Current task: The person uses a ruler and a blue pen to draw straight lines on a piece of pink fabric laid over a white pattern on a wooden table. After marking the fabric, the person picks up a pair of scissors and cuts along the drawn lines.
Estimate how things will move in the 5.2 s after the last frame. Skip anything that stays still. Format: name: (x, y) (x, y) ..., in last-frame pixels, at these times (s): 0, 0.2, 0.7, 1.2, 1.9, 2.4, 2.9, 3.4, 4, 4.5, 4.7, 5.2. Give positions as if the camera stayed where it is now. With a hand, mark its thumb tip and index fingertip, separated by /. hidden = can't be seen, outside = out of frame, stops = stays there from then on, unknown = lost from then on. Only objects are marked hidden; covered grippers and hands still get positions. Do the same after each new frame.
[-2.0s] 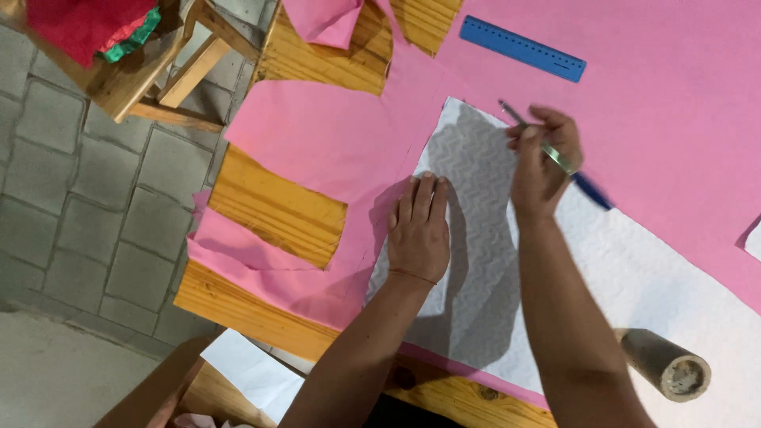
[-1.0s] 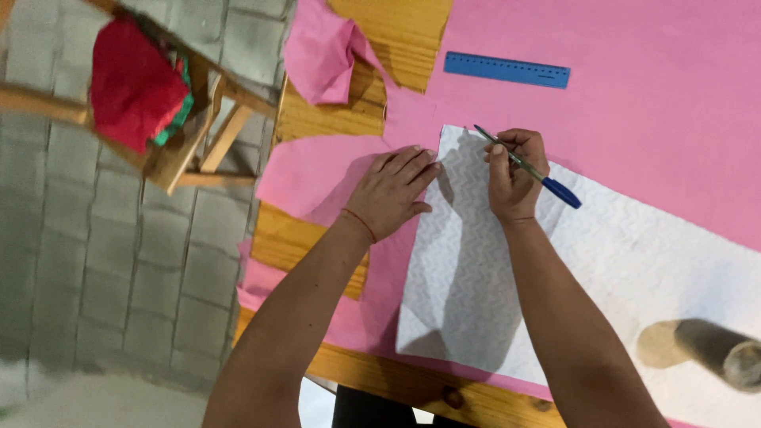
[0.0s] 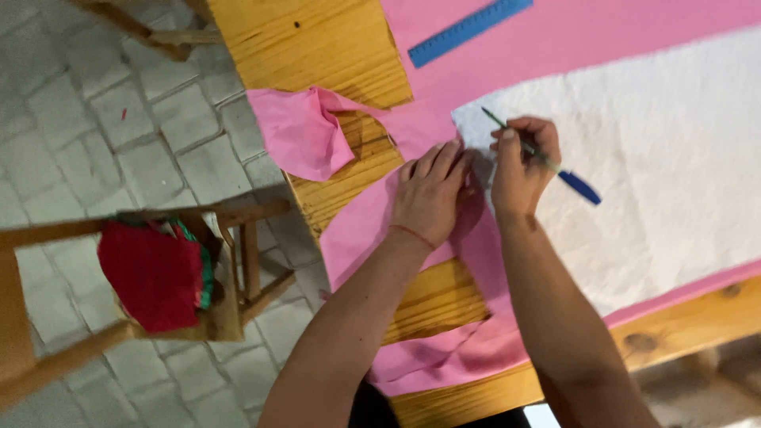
clear ballpoint pen with blue cap: (542, 156) (534, 162) (516, 155) (510, 154) (507, 159) (500, 163) (493, 159) (496, 161) (496, 161) (499, 160) (500, 161) (511, 160)
left hand: (471, 190)/(469, 157) (470, 187)/(473, 151) (449, 175)/(460, 157) (447, 175)/(456, 158) (445, 179)/(461, 155) (444, 181)/(466, 154) (442, 185)/(466, 154) (442, 182)/(466, 152) stops
right hand: (510, 130)/(512, 126) (507, 129)/(513, 126) (495, 122)/(496, 122) (491, 118)/(492, 121) (485, 124)/(489, 126) (466, 134)/(470, 131) (458, 133)/(463, 130) (465, 133)/(469, 128) (465, 131)/(469, 126) (473, 130)/(477, 127) (475, 132)/(478, 129) (490, 126)/(493, 127)

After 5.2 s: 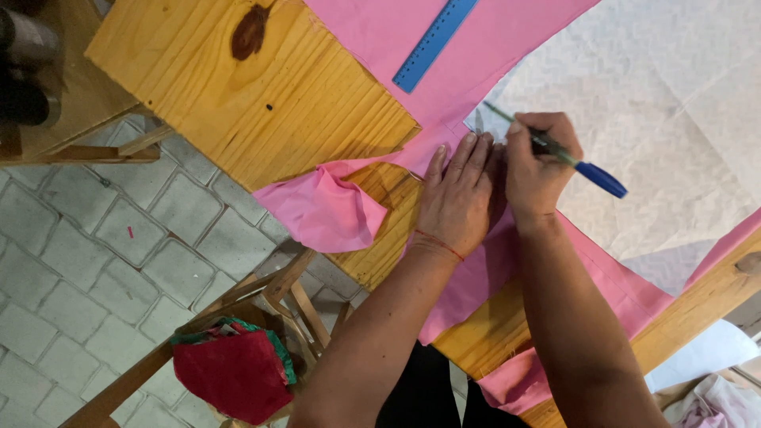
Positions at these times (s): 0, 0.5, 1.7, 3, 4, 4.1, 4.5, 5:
clear ballpoint pen with blue cap: (555, 149) outside outside outside outside outside outside outside
white tapered pattern piece: (675, 122) (675, 122) (675, 122) (760, 12) (647, 80) (641, 85) (628, 91) (611, 110)
left hand: (487, 188)/(497, 150) (496, 184)/(499, 142) (654, 288)/(661, 268) (710, 235)/(698, 216) (614, 288)/(571, 304) (614, 294)/(573, 315) (626, 286)/(599, 302) (627, 257)/(597, 273)
right hand: (516, 123)/(520, 122) outside outside outside outside outside outside outside

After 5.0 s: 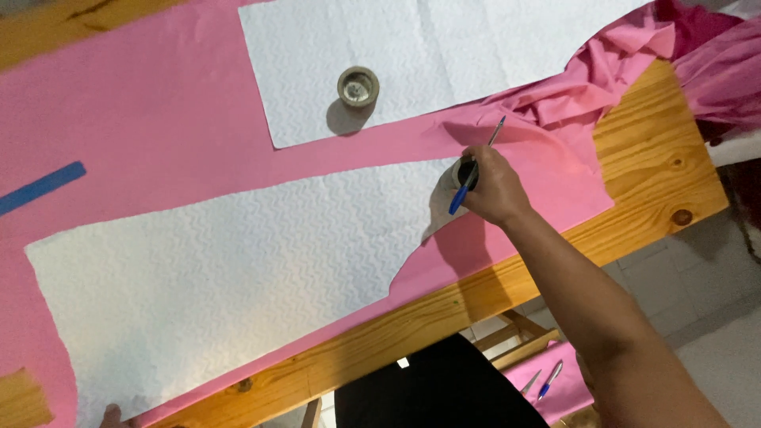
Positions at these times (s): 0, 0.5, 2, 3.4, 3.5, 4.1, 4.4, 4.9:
clear ballpoint pen with blue cap: (477, 165) (496, 44) (523, 123) hidden hidden (320, 138) (324, 144) (324, 144)
white tapered pattern piece: (244, 273) (256, 271) (274, 242) (245, 75) (239, 73) (238, 84) stops
cylindrical weight with dark centre: (467, 174) (485, 52) (478, 61) stops
left hand: (140, 386)/(117, 390) outside/(123, 424) outside (39, 167)/(42, 179) (37, 188)/(32, 200) (229, 382)/(216, 369) (273, 388)/(266, 371) (378, 330)/(376, 268)
right hand: (453, 195)/(465, 153) (467, 77)/(487, 35) (498, 129)/(512, 117) unknown

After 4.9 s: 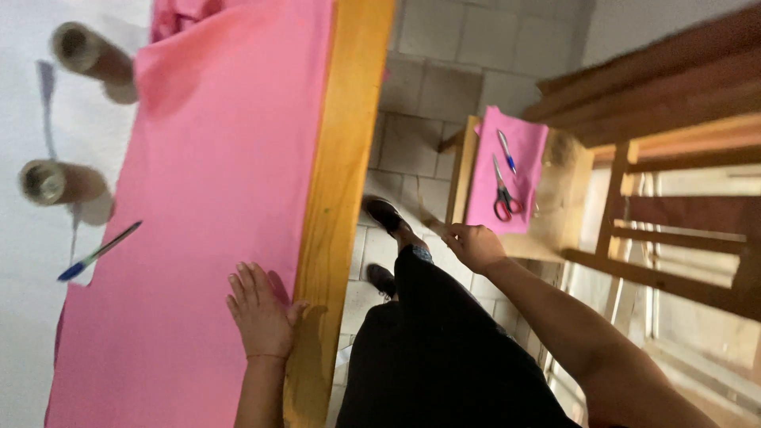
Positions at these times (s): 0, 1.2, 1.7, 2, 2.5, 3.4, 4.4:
scissors with black and red handles: (503, 194) (506, 189) (408, 240) (348, 240) (328, 274) (275, 322) (348, 266)
left hand: (305, 297)/(249, 266) (328, 293)/(271, 253) (328, 308)/(275, 267) (339, 317)/(293, 269) (335, 314)/(292, 269) (309, 295)/(314, 288) (329, 318)/(281, 278)
right hand: (444, 238)/(450, 242) (508, 201)/(528, 215) (445, 260)/(449, 241) (397, 252)/(410, 229) (376, 282)/(392, 263) (372, 295)/(370, 291) (391, 281)/(401, 252)

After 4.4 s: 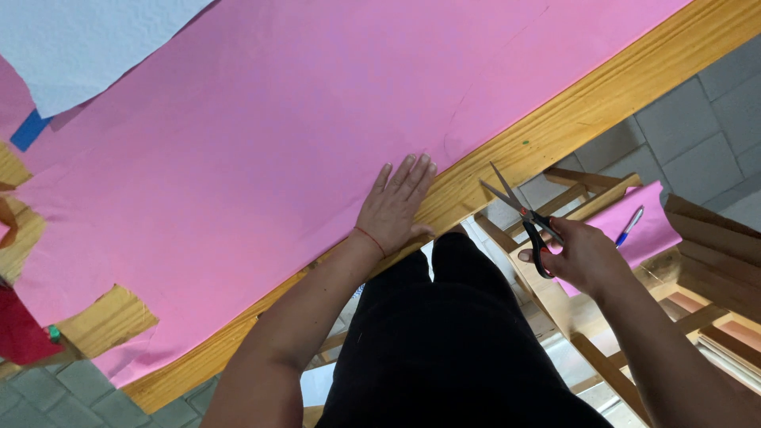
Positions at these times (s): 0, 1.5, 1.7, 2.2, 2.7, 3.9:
scissors with black and red handles: (527, 216) (481, 207) (479, 203) (475, 203) (476, 203) (468, 196)
right hand: (523, 256)/(543, 240) (476, 241)/(495, 243) (471, 238)/(492, 243) (467, 235)/(487, 241) (467, 234)/(488, 242) (468, 228)/(482, 233)

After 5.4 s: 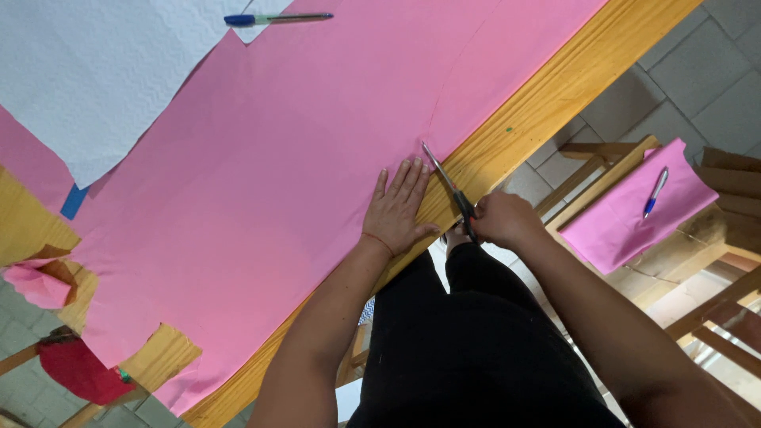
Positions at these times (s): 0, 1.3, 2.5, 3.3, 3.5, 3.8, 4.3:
scissors with black and red handles: (458, 195) (451, 186) (442, 192) (435, 193) (432, 193) (428, 193) (421, 193)
left hand: (443, 233)/(428, 168) (421, 235)/(425, 170) (422, 232)/(423, 169) (418, 214)/(418, 167) (410, 203)/(415, 165) (404, 201)/(414, 165) (397, 198)/(409, 164)
right hand: (466, 226)/(478, 232) (456, 219)/(468, 212) (426, 219)/(456, 230) (416, 219)/(442, 234) (413, 219)/(438, 235) (408, 217)/(429, 237) (397, 214)/(417, 235)

